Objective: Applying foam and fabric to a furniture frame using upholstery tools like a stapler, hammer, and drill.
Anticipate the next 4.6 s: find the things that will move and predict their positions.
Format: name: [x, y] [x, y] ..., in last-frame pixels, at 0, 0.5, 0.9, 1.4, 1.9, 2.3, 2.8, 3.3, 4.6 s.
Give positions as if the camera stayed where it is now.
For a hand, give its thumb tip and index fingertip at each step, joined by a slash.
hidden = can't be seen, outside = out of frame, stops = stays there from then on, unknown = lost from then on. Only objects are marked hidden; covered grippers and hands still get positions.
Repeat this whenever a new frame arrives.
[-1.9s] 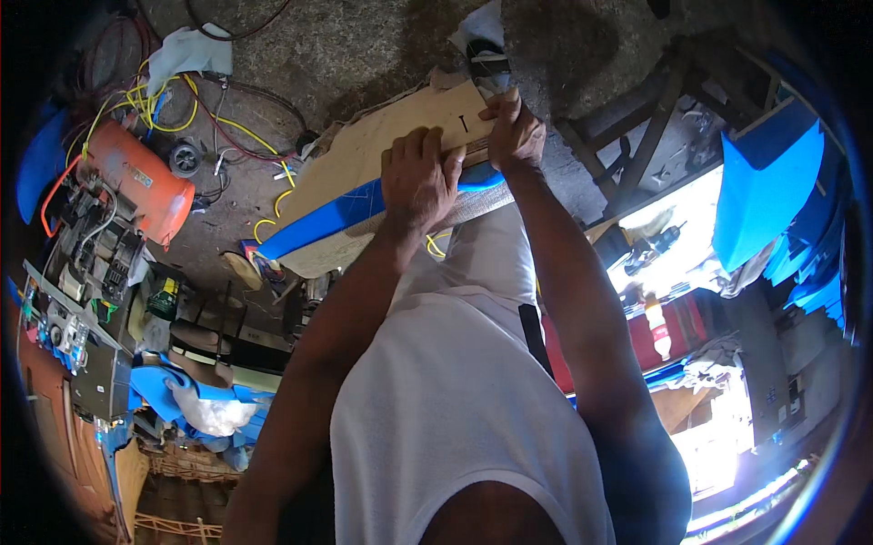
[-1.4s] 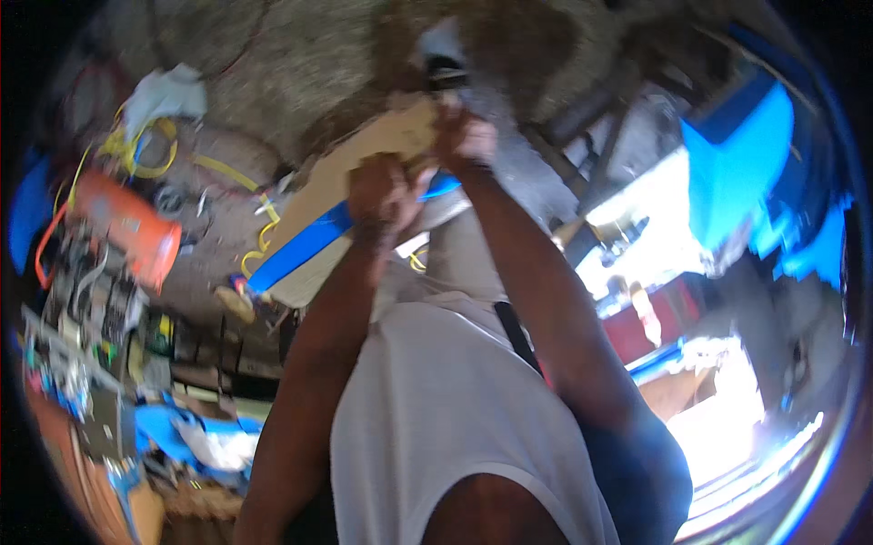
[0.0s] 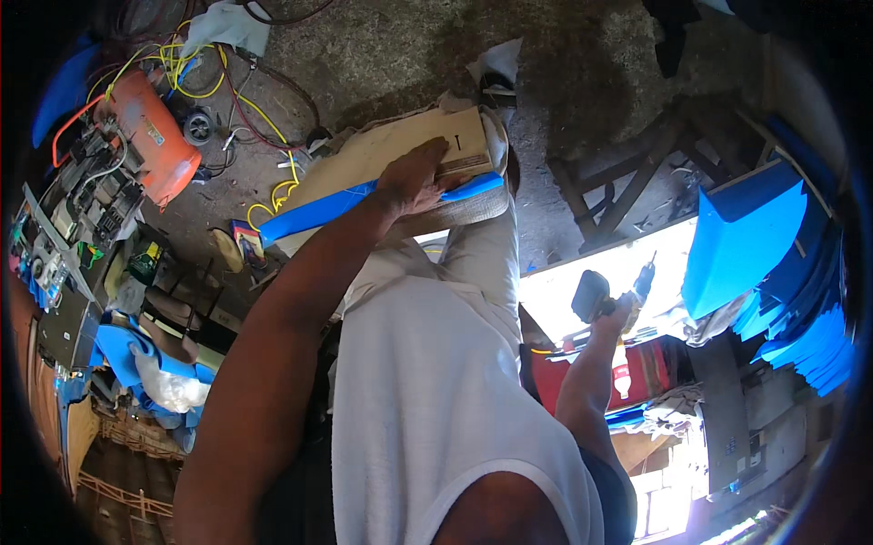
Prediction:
yellow and black cordless drill: [628, 292] [686, 228] [559, 49] [531, 73] [631, 134] [502, 125] [506, 113] [559, 68] [448, 48]
left hand: [456, 177]/[443, 148] [462, 166]/[440, 148] [478, 171]/[453, 149] [483, 182]/[461, 155] [481, 187]/[458, 160] [478, 184]/[457, 159] [480, 182]/[462, 158] [483, 178]/[464, 150] [493, 179]/[466, 154]
right hand: [630, 294]/[624, 292] [672, 224]/[675, 226] [586, 85]/[619, 59] [543, 98]/[571, 93] [627, 154]/[635, 145] [502, 172]/[533, 135] [502, 174]/[525, 137] [592, 108]/[618, 93] [534, 75]/[538, 34]

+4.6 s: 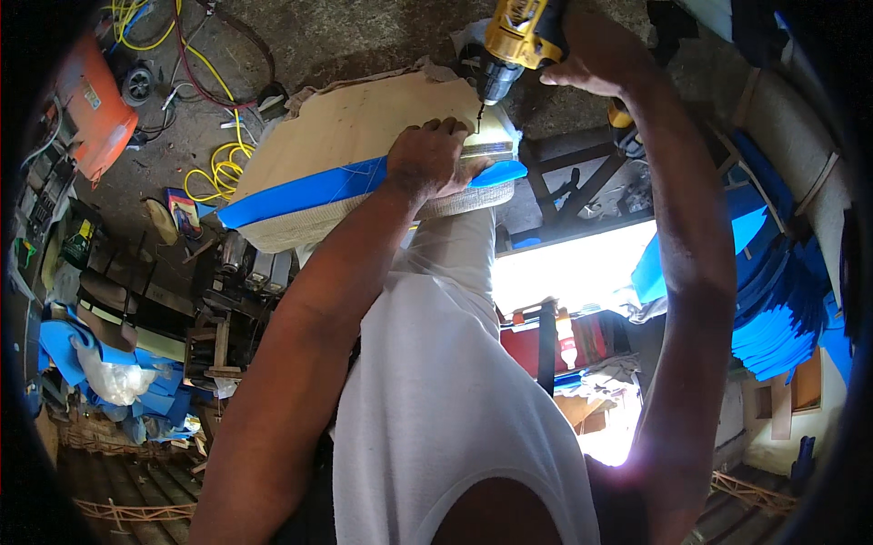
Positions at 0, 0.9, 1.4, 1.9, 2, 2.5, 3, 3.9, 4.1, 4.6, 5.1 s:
yellow and black cordless drill: [529, 38] [496, 36] [496, 42] [495, 48] [495, 49] [488, 50] [490, 55] [481, 68] [483, 75] [476, 101] [549, 80]
left hand: [485, 165]/[456, 133] [484, 165]/[453, 134] [481, 168]/[450, 138] [483, 165]/[456, 134] [481, 168]/[455, 136] [479, 167]/[451, 135] outside outside outside [515, 14]/[510, 28] [472, 10]/outside
right hand: [554, 70]/[567, 30] [536, 59]/[526, 23] unknown

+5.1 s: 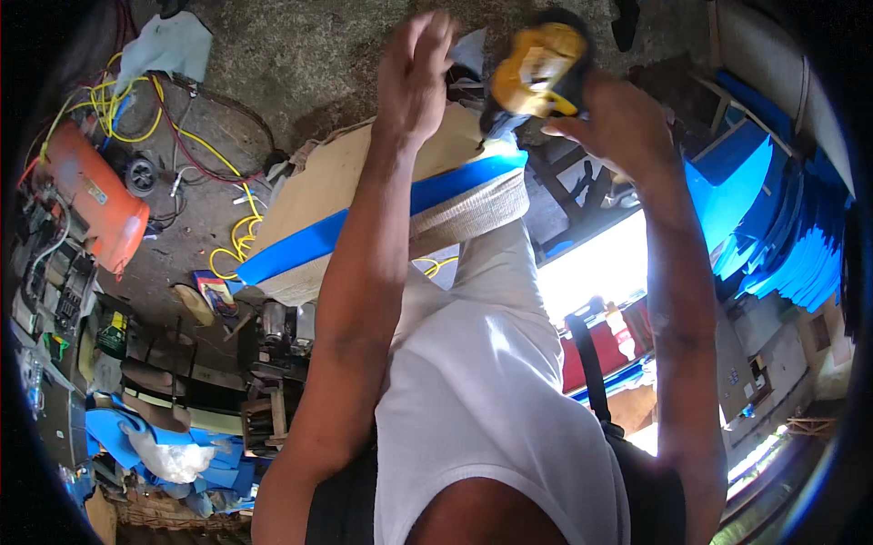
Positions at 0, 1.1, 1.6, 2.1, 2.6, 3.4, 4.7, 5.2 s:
beige upholstered chair seat with plywood base and blue trim: [382, 211] [385, 192] [395, 198] [400, 205] [432, 214] [388, 183] [324, 262] [503, 305]
yellow and black cordless drill: [543, 79] [497, 364] [489, 395] [550, 350] [578, 294] stops
left hand: [451, 30]/[453, 18] [316, 258]/[306, 237] [275, 278]/[270, 269] [338, 261]/[325, 253] [402, 225]/[375, 192] [278, 183]/[253, 161] unknown
right hand: [563, 126]/[579, 91] [501, 338]/[488, 333] [499, 373]/[488, 367] [552, 333]/[554, 326] [570, 287]/[564, 283] [463, 301]/[462, 302] [474, 301]/[454, 292] [587, 381]/[576, 363]

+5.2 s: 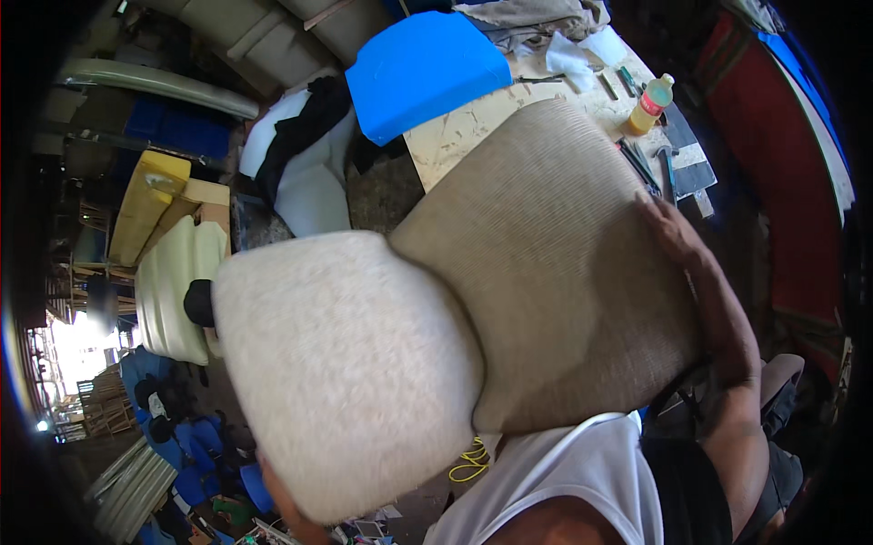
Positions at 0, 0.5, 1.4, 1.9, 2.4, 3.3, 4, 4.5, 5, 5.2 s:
beige upholstered chair seat with plywood base and blue trim: [457, 313] [507, 260] [455, 175] [477, 117] [495, 117] [523, 102] [479, 129] [508, 139] [515, 130] [507, 122]
yellow and black cordless drill: [587, 197] [587, 197] [587, 197] [566, 206] [626, 233] [686, 172] [693, 163] stops
right hand: [638, 196]/[637, 208] [753, 267]/[726, 236] [574, 14]/outside [565, 223]/[574, 220] [622, 254]/[624, 254] [679, 178]/[677, 190] [582, 71]/[569, 50] [606, 72]/[613, 51] [572, 7]/outside outside

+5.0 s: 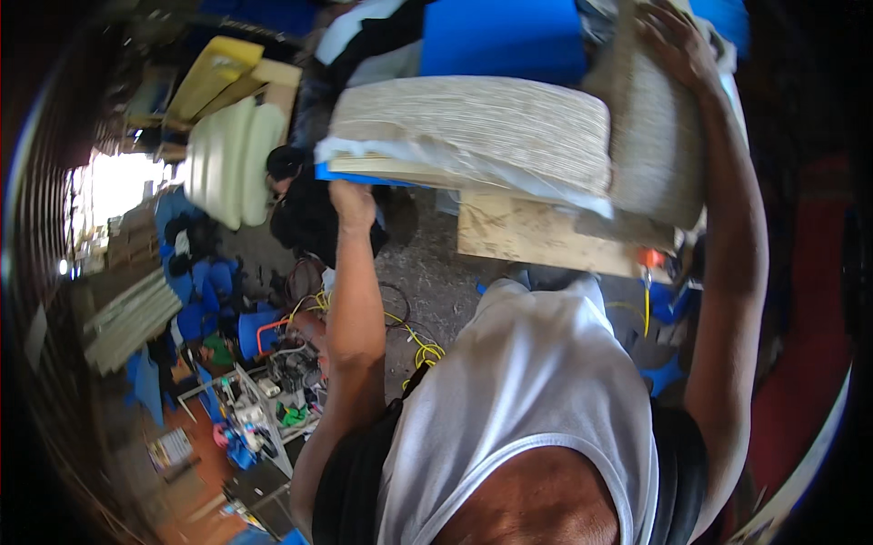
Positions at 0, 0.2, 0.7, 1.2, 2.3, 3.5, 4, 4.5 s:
beige upholstered chair seat with plywood base and blue trim: [552, 143] [537, 136] [482, 146] [524, 152] [512, 123] [410, 125] [409, 133] [415, 131]
blue-handled claw hammer: hidden hidden hidden hidden [681, 229] [404, 220] [310, 161] [387, 142]
left hand: [335, 150]/[348, 135] [330, 160]/[343, 144] [346, 145]/[357, 138] [347, 145]/[342, 124] [291, 138]/[300, 126] [385, 100]/[408, 84] [377, 79]/[394, 64] [388, 76]/[396, 59]
right hand: [670, 43]/[670, 21] [642, 22]/[632, 3] [396, 204]/[384, 173] [557, 283]/[564, 284] [648, 261]/[656, 268] [374, 275]/[389, 258] [261, 230]/[251, 230] [313, 213]/[323, 212]

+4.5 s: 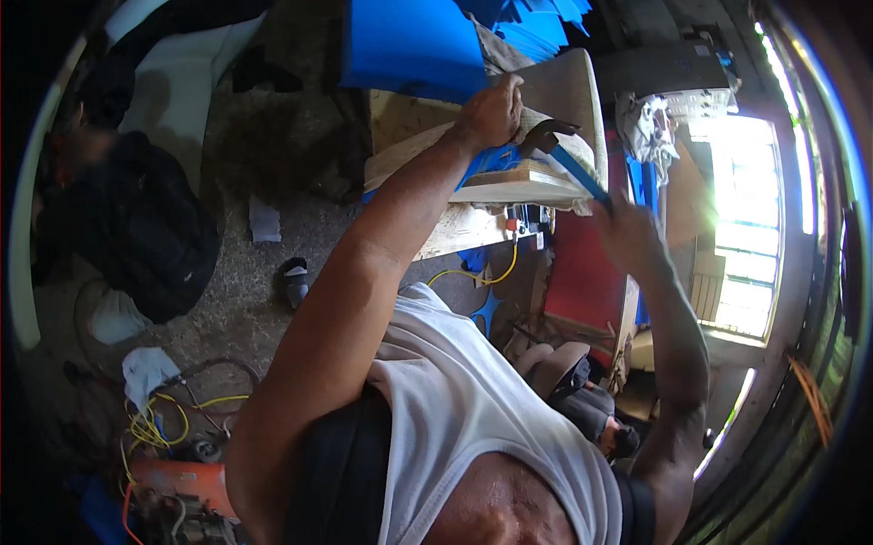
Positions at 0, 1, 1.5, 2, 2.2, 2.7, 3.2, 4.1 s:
beige upholstered chair seat with plywood base and blue trim: [525, 147] [516, 150] [517, 151] [532, 157] [514, 152] [517, 148] [539, 161] [554, 175]
blue-handled claw hammer: [570, 161] [743, 168] [815, 185] [684, 216] [609, 187] [606, 248] [532, 200] [517, 304]
left hand: [521, 93]/[518, 81] [515, 100]/[511, 88] [514, 102]/[507, 86] [519, 107]/[515, 91] [509, 104]/[506, 88] [510, 99]/[507, 86] [494, 95]/[498, 90] [508, 143]/[508, 129]
right hand: [603, 209]/[615, 208] [707, 225]/[699, 216] [716, 216]/[696, 207] [624, 260]/[631, 256] [611, 242]/[620, 245] [578, 257]/[590, 251] [560, 258]/[577, 257] [457, 323]/[457, 326]

